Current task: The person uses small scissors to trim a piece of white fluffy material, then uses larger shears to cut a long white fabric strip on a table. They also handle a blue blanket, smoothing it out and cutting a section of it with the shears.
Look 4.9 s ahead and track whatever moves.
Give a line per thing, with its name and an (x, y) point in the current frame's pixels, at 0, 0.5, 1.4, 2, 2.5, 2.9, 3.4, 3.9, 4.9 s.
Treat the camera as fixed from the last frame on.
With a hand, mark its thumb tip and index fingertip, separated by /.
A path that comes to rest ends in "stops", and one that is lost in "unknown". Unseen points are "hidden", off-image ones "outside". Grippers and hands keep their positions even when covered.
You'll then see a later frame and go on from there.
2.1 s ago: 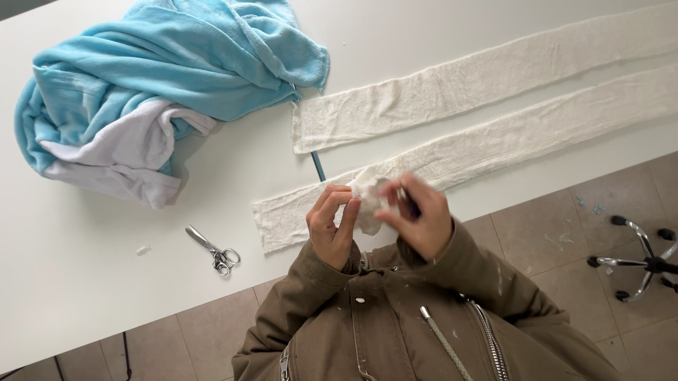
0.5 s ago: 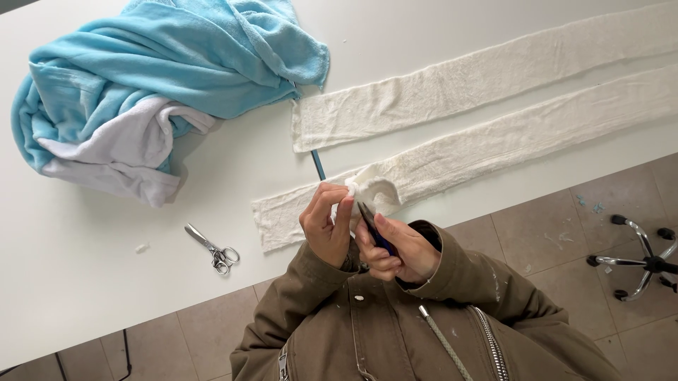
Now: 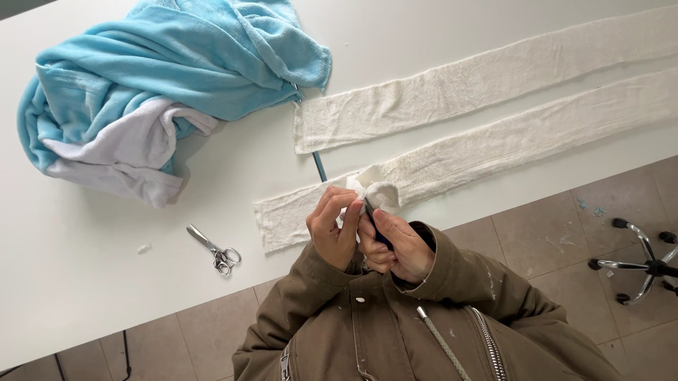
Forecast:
small dark thread snips: (376, 223) (375, 221) (393, 199) (469, 168) (442, 181) (473, 175) hidden hidden (482, 174)
long white fleece strip: (466, 156) (469, 158) (454, 163) (419, 169) (456, 151) (495, 143) (485, 151) (487, 155) (492, 155)
left hand: (361, 200)/(358, 200) (364, 203)/(361, 203) (340, 206)/(340, 196) (247, 253)/(238, 241) (251, 228)/(244, 233) (261, 221)/(239, 214) (272, 191)/(250, 179) (250, 218)/(233, 206) (380, 222)/(364, 192)
right hand: (382, 208)/(372, 236) (383, 210)/(376, 236) (373, 201)/(373, 187) (456, 164)/(452, 165) (433, 185)/(440, 177) (458, 170)/(458, 168) (440, 176)/(432, 174) (441, 178)/(426, 177) (468, 169)/(467, 157)

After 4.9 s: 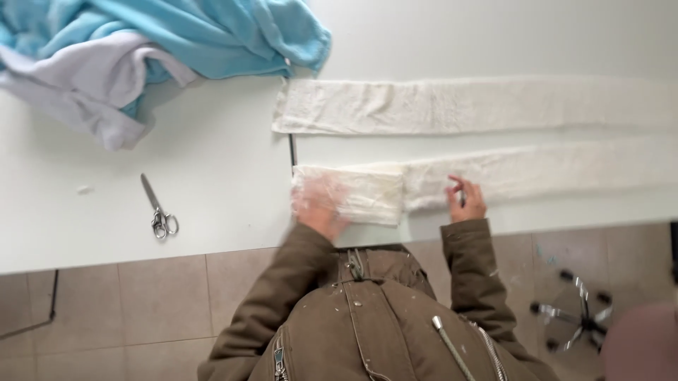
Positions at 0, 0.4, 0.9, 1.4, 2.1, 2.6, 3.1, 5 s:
small dark thread snips: (462, 196) (409, 193) (349, 190) (294, 187) (81, 151) stops
large silver shears: (158, 211) (158, 211) (158, 211) (155, 204) (153, 190) stops
blue and white fleece garment: (159, 48) (159, 48) (159, 48) (159, 48) (159, 48) (151, 12) outside outside
long white fleece strip: (477, 178) (464, 188) (488, 178) (165, 63) stops
left hand: (351, 220)/(342, 186) (383, 223)/(389, 190) (284, 198)/(263, 172) (89, 179)/(62, 157) (5, 168)/outside (92, 63)/(95, 45) outside outside
right hand: (450, 188)/(452, 176) (389, 186)/(388, 185) (493, 156)/(487, 157) (280, 190)/(285, 180) (97, 144)/(92, 140) (268, 50)/(268, 40) outside unknown

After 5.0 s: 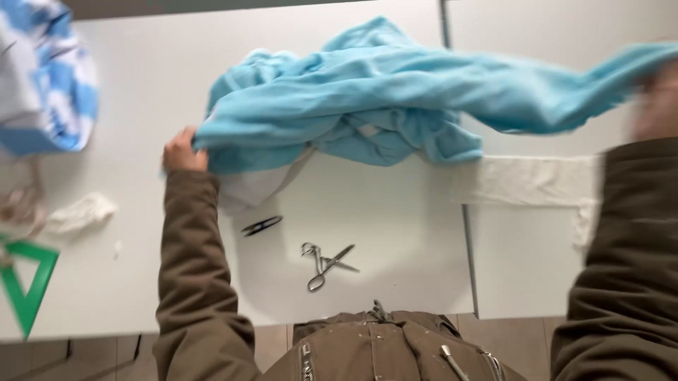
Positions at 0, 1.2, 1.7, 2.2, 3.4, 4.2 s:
blue and white fleece garment: (366, 101) (397, 87) (355, 27) (400, 91) (348, 98) (343, 136)
left hand: (206, 147)/(201, 131) (298, 107)/(300, 77) outside (180, 81)/(174, 62) (85, 142)/(79, 135) (155, 250)/(155, 244)

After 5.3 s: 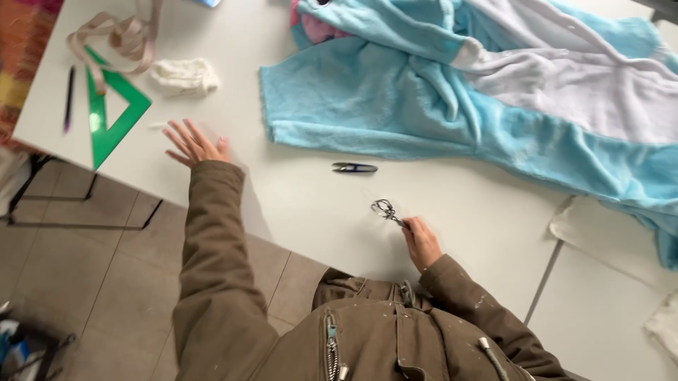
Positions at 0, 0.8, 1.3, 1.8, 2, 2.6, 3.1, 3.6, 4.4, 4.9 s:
small dark thread snips: (355, 168) (342, 188) (367, 212) (509, 184) (500, 163) (498, 206) (463, 183) (579, 314) (606, 332) (606, 332)
large silver shears: (395, 218) (203, 129) (190, 133) stops
blue and white fleece garment: (493, 95) (493, 95) (511, 106) (498, 111) (503, 109) (485, 121) (452, 112) (482, 109) stops
long white fleece strip: (620, 241) (620, 241) (620, 241) (620, 241) (620, 241) (620, 241) (620, 241) (620, 241) outside (661, 324)
tiny white fluff scrap: (156, 126) (134, 138) stops
left hand: (248, 142)/(226, 124) (206, 145)/(207, 136) (290, 146)/(276, 150) (254, 183)/(247, 170) (309, 175)/(304, 148) (302, 199)/(280, 160) (311, 203)/(300, 171) (513, 260)/(525, 240) outside (409, 246)/(405, 234)
right hand: (404, 230)/(405, 223) (348, 215)/(350, 182) (381, 207)/(377, 204) (504, 177)/(512, 171) (504, 161)/(506, 156) (510, 200)/(502, 189) (478, 180)/(474, 158) (590, 324)/(600, 312) outside/(670, 347) outside

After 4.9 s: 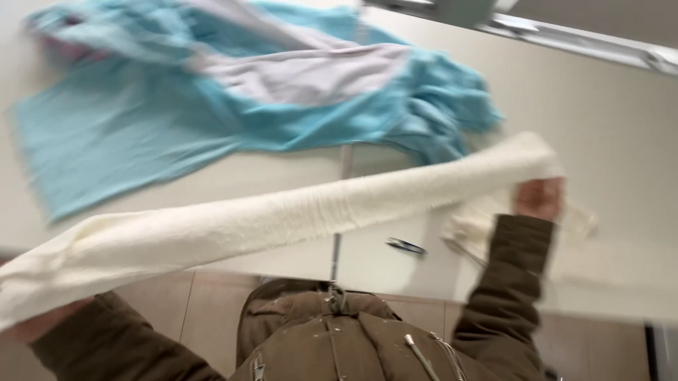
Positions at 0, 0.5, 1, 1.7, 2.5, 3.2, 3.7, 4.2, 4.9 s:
large silver shears: outside outside outside outside outside outside outside outside (143, 243)
long white fleece strip: (339, 206) (288, 165) (258, 148) (250, 149) (244, 161) (270, 154) (270, 161) stops
left hand: (140, 212)/(138, 203) (84, 261)/(81, 263) (137, 233)/(126, 208) (95, 247)/(74, 223) (87, 254)/(48, 237) (96, 255)/(67, 233) outside outside (128, 228)/(133, 227)
right hand: (563, 179)/(551, 167) (463, 109)/(458, 109) (240, 184)/(243, 155) (217, 197)/(222, 165) (217, 198)/(227, 168) (217, 196)/(227, 165) (217, 192)/(223, 161) (192, 212)/(195, 187) (143, 235)/(136, 225)

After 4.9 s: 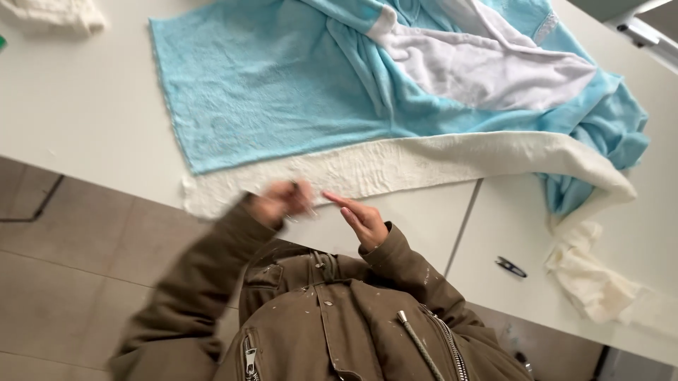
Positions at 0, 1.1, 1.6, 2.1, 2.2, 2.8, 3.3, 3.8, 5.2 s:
large silver shears: (300, 201) (420, 207) (420, 201) (421, 202) (422, 201) (423, 202) (425, 199) (423, 190) (424, 172)
left hand: (290, 184)/(297, 185) (404, 216)/(410, 185) (408, 212)/(408, 175) (410, 212)/(412, 175) (411, 212)/(413, 175) (413, 211)/(414, 174) (411, 209)/(413, 173) (415, 210)/(415, 173) (411, 212)/(412, 186)
right hand: (344, 210)/(332, 196) (411, 213)/(410, 217) (410, 206)/(407, 212) (411, 207)/(409, 214) (411, 206)/(409, 212) (412, 206)/(411, 213) (415, 205)/(415, 214) (412, 198)/(414, 208) (412, 180)/(418, 194)

